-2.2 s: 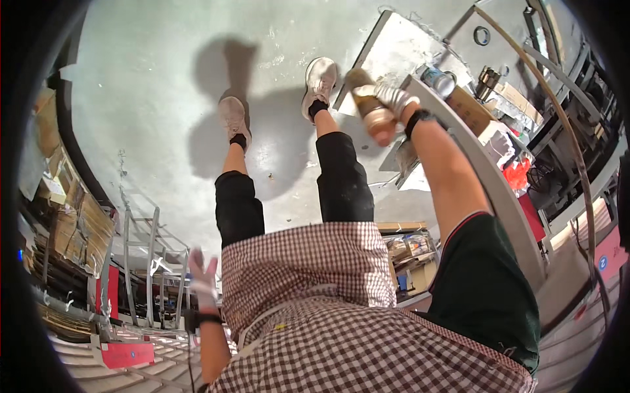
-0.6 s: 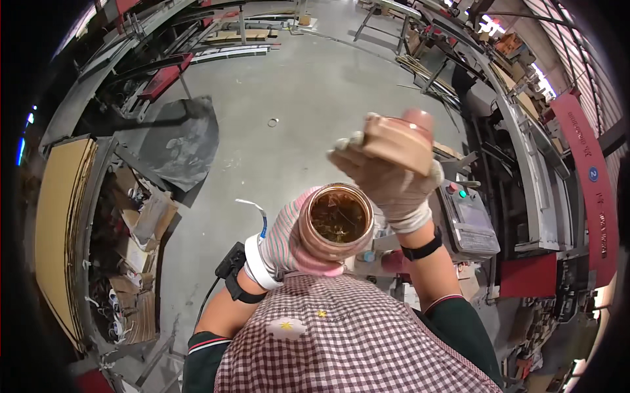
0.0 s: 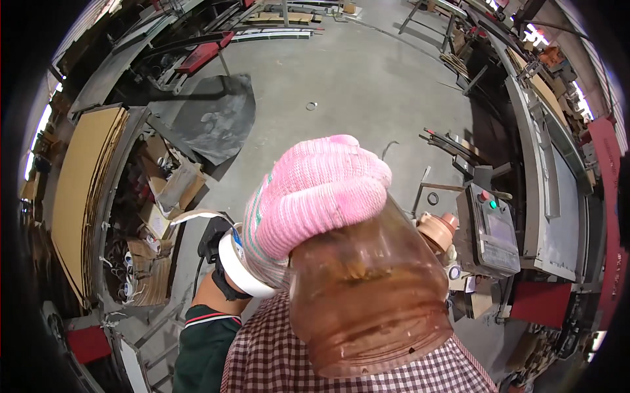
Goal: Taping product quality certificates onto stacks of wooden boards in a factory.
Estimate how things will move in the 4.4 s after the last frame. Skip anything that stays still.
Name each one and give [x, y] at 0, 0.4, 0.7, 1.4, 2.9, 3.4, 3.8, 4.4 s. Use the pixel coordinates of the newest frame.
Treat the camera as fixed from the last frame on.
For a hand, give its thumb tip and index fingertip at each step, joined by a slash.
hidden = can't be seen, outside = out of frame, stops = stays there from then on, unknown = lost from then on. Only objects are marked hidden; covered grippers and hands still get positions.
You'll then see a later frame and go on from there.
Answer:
translucent tea bottle: [361, 270] [368, 279] [366, 286] [370, 272] [349, 311] [156, 312] [81, 214] [51, 136]
peach bottle lid: [436, 232] [446, 234] [450, 233] [449, 231] hidden [436, 217] [403, 195] [397, 183]
left hand: [368, 238]/[392, 196] [375, 255]/[389, 219] [371, 278]/[385, 214] [355, 231]/[377, 199] [345, 279]/[350, 221] [146, 295]/[220, 176] [61, 204]/[132, 136] unknown
right hand: [451, 249]/[421, 215] [463, 253]/[432, 217] stops

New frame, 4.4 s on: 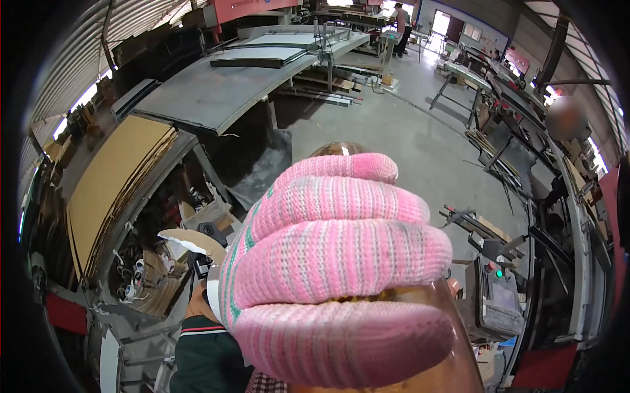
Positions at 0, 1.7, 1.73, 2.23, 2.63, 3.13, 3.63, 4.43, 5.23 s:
translucent tea bottle: [418, 378] [558, 332] [553, 337] hidden [585, 344] hidden hidden hidden hidden
left hand: outside/[366, 276] [469, 365]/[543, 304] [474, 369]/[545, 311] [545, 370]/[606, 278] [514, 382]/[587, 311] unknown

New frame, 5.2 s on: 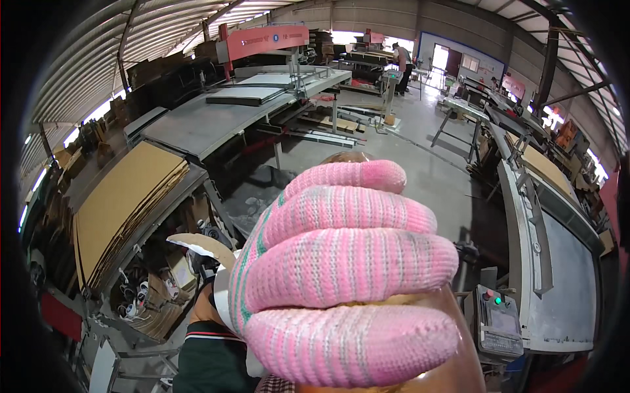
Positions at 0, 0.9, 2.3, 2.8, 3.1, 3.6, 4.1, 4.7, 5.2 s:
translucent tea bottle: [436, 378] [149, 242] [149, 134] [199, 128] [340, 192] [518, 241] [560, 276] [580, 290] [587, 329]
left hand: [370, 366]/[445, 336] [152, 256]/[139, 207] [146, 175]/[153, 102] [165, 194]/[197, 86] [238, 280]/[362, 122] [370, 298]/[513, 156] [417, 355]/[570, 261] [415, 348]/[573, 255] outside/[589, 332]
right hand: [449, 331]/[430, 303] [420, 323]/[400, 292] unknown

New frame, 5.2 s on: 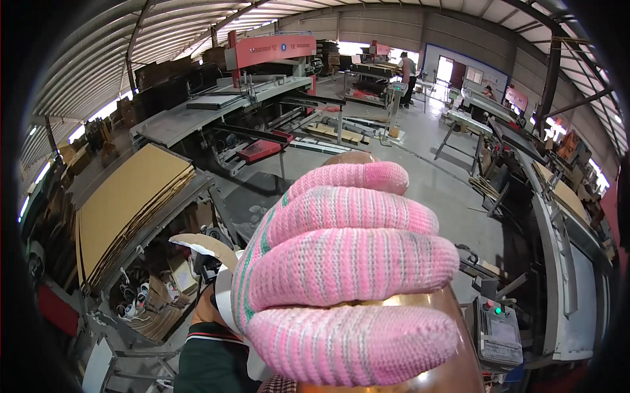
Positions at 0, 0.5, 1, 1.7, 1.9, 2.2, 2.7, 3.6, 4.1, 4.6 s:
translucent tea bottle: [433, 378] outside hidden outside [338, 356] [367, 346] [387, 350] outside outside outside
peach bottle lid: hidden hidden hidden hidden [438, 334] [427, 339] [416, 340] [383, 386] stops
blue thermos cap: hidden hidden hidden hidden hidden hidden [445, 369] [445, 369] [444, 371] [469, 375]
left hand: [314, 390]/[411, 381] outside unknown
right hand: [447, 339]/[429, 312] [457, 346]/[439, 320] [461, 351]/[442, 324] [449, 351]/[430, 322] [446, 350]/[425, 321] [441, 350]/[421, 325] [417, 350]/[412, 332] outside/[392, 379] [442, 374]/[453, 362] [469, 374]/[483, 366]

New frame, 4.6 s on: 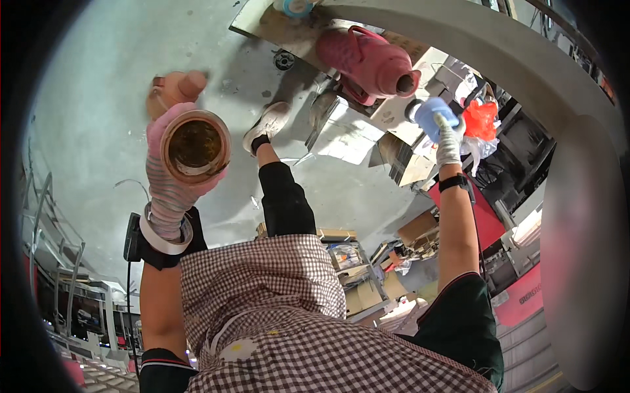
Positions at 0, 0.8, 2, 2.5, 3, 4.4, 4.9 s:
translucent tea bottle: [195, 145] [232, 119] [205, 93] [186, 93] [191, 104] [207, 127] [212, 126]
peach bottle lid: [174, 93] [211, 74] [188, 68] [168, 59] [180, 58] [212, 79] [217, 80]
pink thermos flask: [368, 61] [368, 61] [358, 69] [240, 116] [202, 147] [221, 166] [226, 165]
blue thermos cap: [434, 117] [410, 122] stops
brown thermos stopper: [405, 84] [410, 84] [361, 92] [309, 171] [283, 211] [276, 223] [277, 226]
left hand: [221, 164]/[187, 108] [253, 138]/[226, 87] [225, 111]/[209, 72] [199, 102]/[183, 65] [195, 111]/[191, 75] [207, 138]/[220, 107] [210, 136]/[222, 107]
right hand: [432, 112]/[456, 114] [402, 90]/[409, 80] [363, 100]/[354, 85] [298, 185]/[291, 158] [270, 230]/[264, 193] [260, 241]/[267, 207] [265, 241]/[269, 209]

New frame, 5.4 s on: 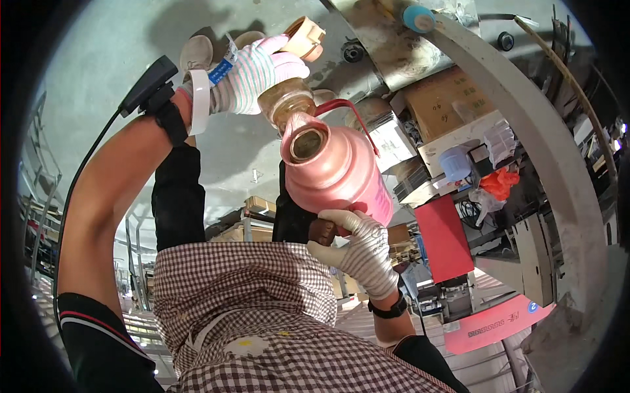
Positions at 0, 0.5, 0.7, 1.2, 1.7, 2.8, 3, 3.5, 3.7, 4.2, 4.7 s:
translucent tea bottle: [278, 90] [301, 78] [305, 79] [320, 107] [327, 134] [334, 175] [343, 186] [334, 192] [337, 165] [354, 138] [347, 122]
peach bottle lid: [304, 39] [320, 8] [323, 3] [336, 40] [343, 60] [354, 102] [367, 110] [376, 112] [458, 171] [405, 192] [394, 172]
pink thermos flask: [337, 171] [380, 144] [411, 124] [447, 99] [439, 93] stops
blue thermos cap: [456, 163] [456, 163] [456, 163] [456, 163] hidden [479, 172] [473, 135] [482, 143] stops
brown thermos stopper: [322, 232] [382, 206] [427, 166] [449, 162] [466, 159] [465, 132] hidden hidden hidden hidden hidden
left hand: [273, 103]/[301, 72] [309, 92]/[337, 44] [307, 90]/[346, 42] [317, 116]/[360, 74] [319, 144]/[366, 101] [333, 182]/[370, 149] [344, 187]/[382, 160] [333, 197]/[369, 166] [336, 183]/[372, 130] [339, 154]/[393, 118] [328, 136]/[382, 93]
right hand: [312, 247]/[325, 212] [383, 226]/[384, 191] [439, 176]/[432, 156] [446, 127]/[451, 115] [464, 154]/[469, 154] [475, 175]/[493, 187] [460, 143]/[499, 149] [379, 124]/[389, 69] [426, 182]/[464, 139] [395, 207]/[382, 188] [356, 202]/[428, 139]

